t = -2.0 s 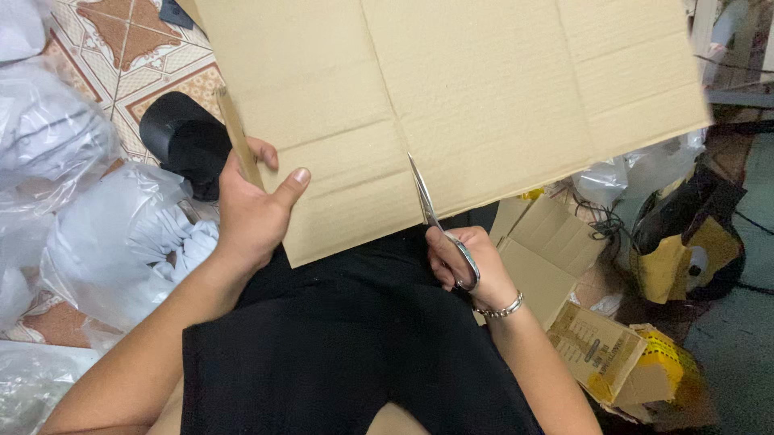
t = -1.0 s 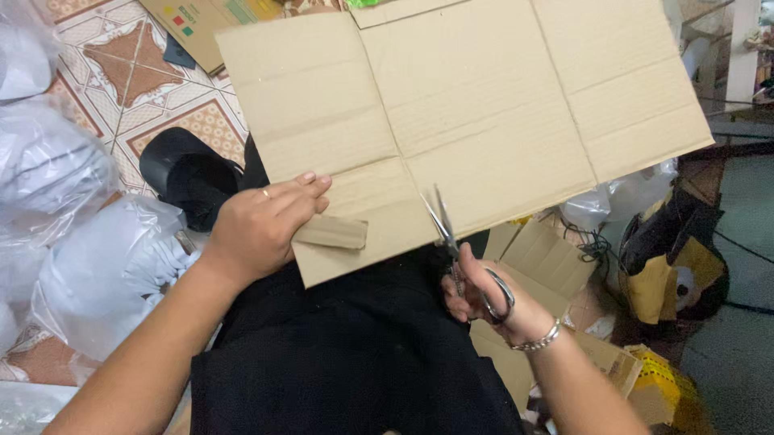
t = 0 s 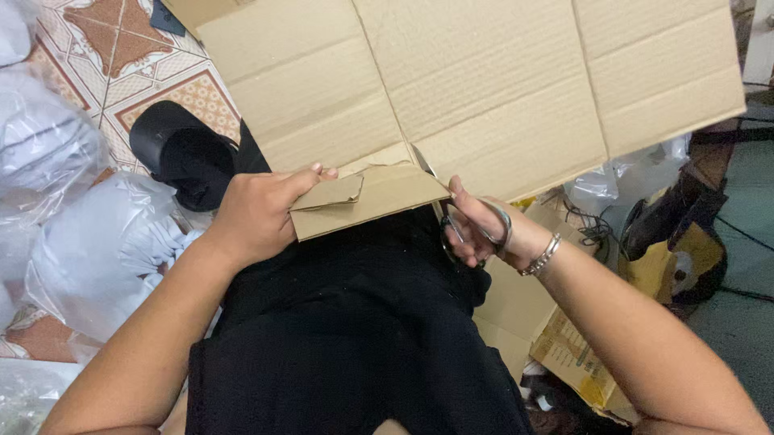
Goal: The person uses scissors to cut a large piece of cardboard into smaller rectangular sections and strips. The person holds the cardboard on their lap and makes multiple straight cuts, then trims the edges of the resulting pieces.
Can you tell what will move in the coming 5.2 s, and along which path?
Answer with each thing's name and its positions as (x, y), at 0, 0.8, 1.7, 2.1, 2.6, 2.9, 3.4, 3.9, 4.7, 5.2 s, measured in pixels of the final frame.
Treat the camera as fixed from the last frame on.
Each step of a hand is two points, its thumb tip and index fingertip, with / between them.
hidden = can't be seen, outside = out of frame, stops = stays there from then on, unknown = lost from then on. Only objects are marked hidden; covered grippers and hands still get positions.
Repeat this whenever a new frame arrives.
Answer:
metal scissors: (450, 205) (450, 209) (439, 204) (431, 192) (427, 204) (431, 213) (428, 215) (425, 209) (412, 208) (404, 199)
large cardboard sheet with blue print: (484, 79) (475, 73) (482, 81) (471, 94) (468, 93) (462, 104) (466, 111) (468, 120) (458, 119) (470, 115)
small narrow cardboard strip: (327, 192) (297, 127) (307, 216) (300, 217) (279, 201) (278, 209) (285, 248) (281, 179) (274, 211) (270, 231)
left hand: (320, 204)/(329, 173) (310, 168)/(305, 166) (310, 205)/(311, 175) (316, 224)/(317, 194) (299, 217)/(313, 186) (300, 231)/(313, 201) (307, 265)/(310, 228) (299, 207)/(303, 176) (271, 240)/(273, 220) (273, 214)/(284, 183)
right hand: (457, 181)/(464, 240) (455, 199)/(466, 243) (432, 208)/(447, 243) (432, 173)/(437, 236) (417, 208)/(434, 243) (440, 208)/(438, 251) (418, 229)/(421, 248) (432, 196)/(436, 239) (403, 206)/(427, 248) (389, 209)/(413, 237)

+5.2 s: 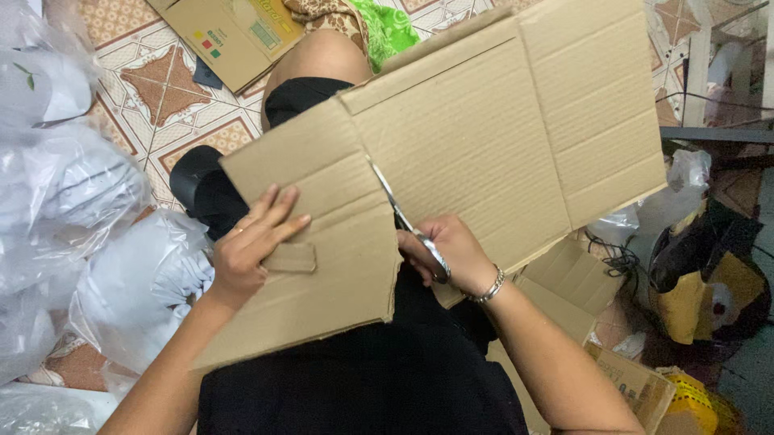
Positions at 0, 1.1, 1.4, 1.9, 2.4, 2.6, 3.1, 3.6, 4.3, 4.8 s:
metal scissors: (409, 227) (400, 216) (386, 202) (384, 209) (397, 203) (383, 191) (372, 167) (390, 183) (399, 168) (396, 161)
large cardboard sheet with blue print: (466, 151) (457, 148) (446, 137) (452, 147) (453, 144) (452, 141) (456, 121) (459, 133) (476, 121) (468, 117)
small narrow cardboard strip: (287, 257) hidden hidden hidden hidden (257, 277) (313, 308) (269, 251) (191, 151) (173, 119)
left hand: (290, 242)/(300, 214) (277, 270)/(275, 248) (276, 282)/(267, 252) (270, 285)/(283, 252) (269, 270)/(266, 251) (267, 296)/(275, 255) (268, 282)/(294, 260) (230, 344)/(194, 253) (294, 221)/(281, 182) (279, 205)/(269, 156)
right hand: (396, 237)/(418, 263) (399, 214)/(414, 254) (375, 202)/(406, 249) (377, 195)/(403, 245) (400, 194)/(417, 241) (382, 187)/(410, 234) (363, 142)/(404, 212) (390, 181)/(413, 223) (398, 169)/(421, 210) (385, 169)/(415, 206)

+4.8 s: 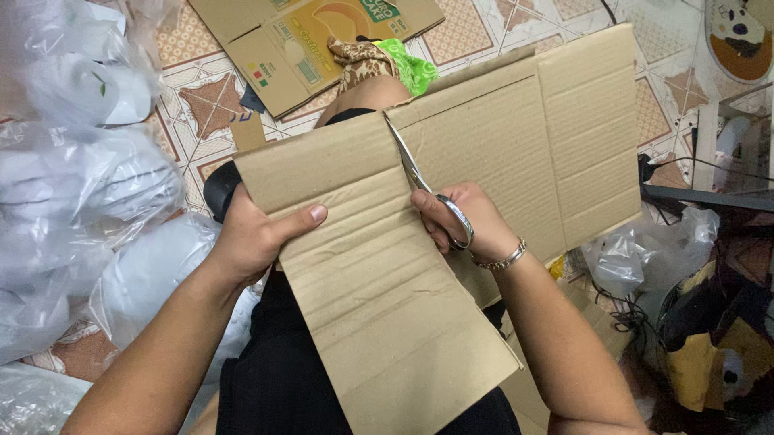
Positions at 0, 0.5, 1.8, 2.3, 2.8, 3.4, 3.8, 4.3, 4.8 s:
metal scissors: (423, 188) (412, 160) (409, 158) (449, 182) (558, 246) (545, 244) (562, 252) (508, 260) (504, 291)
large cardboard sheet with blue print: (490, 157) (494, 145) (501, 153) (516, 159) (493, 160) (431, 167) (431, 188) (443, 126) (439, 140)
creased rectangular cardboard panel: hidden hidden (269, 223) (113, 133) (249, 159) (348, 161) stops
small narrow cardboard strip: (248, 133) (251, 119) (221, 54) hidden hidden hidden (235, 191) (293, 178) (265, 160)
left hand: (322, 213)/(317, 172) (320, 196)/(313, 154) (270, 132)/(276, 89) (110, 80)/(115, 44) (193, 170)/(191, 172) (230, 193)/(234, 199) (223, 212)/(275, 184) (350, 192)/(329, 164) (331, 188)/(315, 149)
right hand: (414, 194)/(437, 230) (410, 140)/(426, 201) (402, 154)/(421, 195) (455, 169)/(464, 209) (521, 246)/(533, 247) (518, 234)/(526, 230) (525, 237)/(531, 228) (488, 264)/(476, 266) (502, 300)/(482, 312)

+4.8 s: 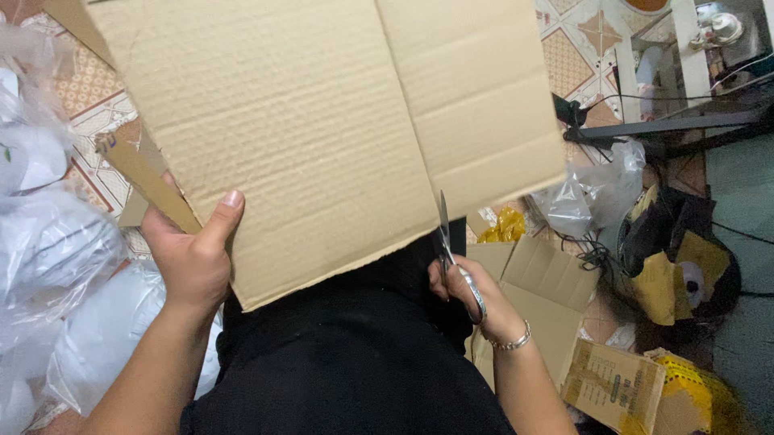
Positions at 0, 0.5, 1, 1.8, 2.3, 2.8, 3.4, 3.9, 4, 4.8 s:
metal scissors: (449, 259) (446, 257) (438, 264) (435, 265) (438, 270) (437, 280) (445, 306) (462, 282) (465, 278) (437, 277)
large cardboard sheet with blue print: (333, 121) (334, 131) (326, 138) (327, 151) (343, 157) (355, 160) (321, 155) (337, 155) (337, 155) (346, 177)
small narrow cardboard strip: (148, 181) (150, 179) (160, 183) (148, 195) (171, 193) (399, 266) (376, 190) (387, 203) (385, 204) (406, 300)
left hand: (234, 195)/(207, 158) (239, 194)/(213, 161) (257, 210)/(223, 164) (252, 222)/(215, 168) (266, 222)/(243, 178) (382, 248)/(372, 244) (370, 216)/(352, 204) (378, 231)/(359, 215) (378, 231)/(360, 214) (374, 276)/(375, 268)
right hand: (446, 268)/(434, 284) (436, 263)/(434, 288) (428, 273)/(435, 302) (428, 274)/(432, 306) (432, 276)/(438, 314) (426, 280)/(431, 314) (445, 315)/(447, 341) (442, 311)/(441, 285) (439, 307)/(441, 291) (442, 274)/(439, 314)

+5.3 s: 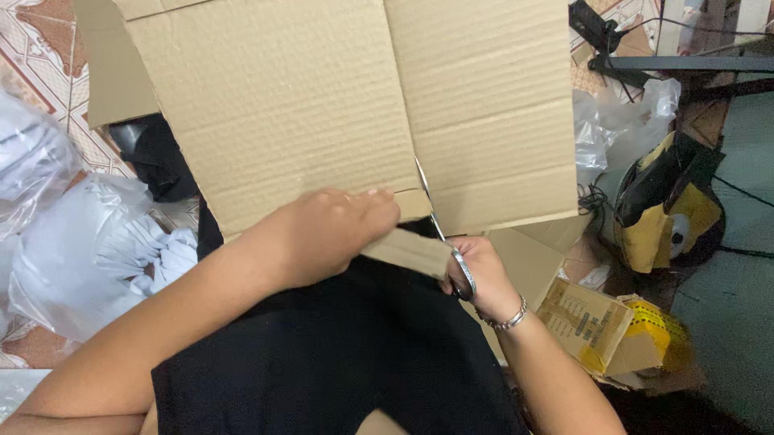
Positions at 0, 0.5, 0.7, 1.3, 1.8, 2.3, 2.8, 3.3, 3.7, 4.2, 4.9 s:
metal scissors: (443, 238) (446, 245) (456, 266) (454, 219) (449, 207) (452, 233) (462, 208) (437, 210) (438, 218) (438, 223) (430, 220)
large cardboard sheet with blue print: (351, 103) (355, 97) (318, 81) (336, 85) (336, 80) (331, 85) (337, 88) (345, 104) (342, 101) (343, 103) (348, 107)
small narrow cardboard strip: (409, 251) (360, 125) (351, 100) (376, 141) (369, 128) (371, 130) (373, 142) (389, 225) (393, 234) (386, 228) (368, 223)
left hand: (365, 230)/(387, 209) (374, 184)/(348, 163) (370, 148)/(354, 126) (373, 169)/(349, 168) (374, 161)/(344, 166) (371, 162)/(342, 168) (381, 170)/(356, 168) (367, 242)/(375, 208) (368, 245)/(371, 216) (366, 244)/(382, 196) (358, 244)/(375, 228)
right hand: (428, 252)/(431, 269) (432, 249)/(437, 277) (456, 279)/(452, 299) (455, 219)/(465, 264) (444, 193)/(449, 249) (458, 237)/(465, 284) (459, 187)/(478, 255) (432, 210)/(437, 247) (430, 229)/(431, 247) (426, 226)/(432, 257) (415, 221)/(423, 254)

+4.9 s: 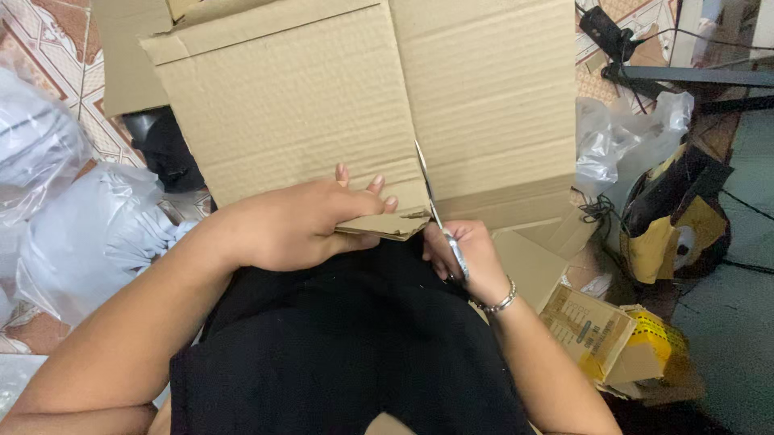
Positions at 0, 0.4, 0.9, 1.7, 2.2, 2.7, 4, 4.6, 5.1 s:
large cardboard sheet with blue print: (369, 109) (371, 109) (370, 106) (368, 101) (377, 108) (369, 108) (390, 135) (397, 143) (394, 151)
small narrow cardboard strip: (382, 225) (374, 228) (346, 176) (349, 108) (269, 67) (287, 73) (253, 73) (280, 111) (288, 123)
left hand: (371, 246)/(389, 230) (368, 254)/(387, 236) (351, 217)/(350, 219) (345, 128)/(339, 129) (288, 107)/(309, 116) (285, 90)/(287, 73) (283, 101)/(284, 112) (306, 129)/(339, 76) (314, 140)/(349, 83)
right hand: (425, 224)/(431, 258) (439, 229)/(427, 256) (406, 231)/(414, 258) (408, 206)/(418, 245) (418, 222)/(435, 252) (436, 218)/(447, 250) (417, 227)/(435, 255) (413, 233)/(432, 264) (412, 237)/(427, 265)

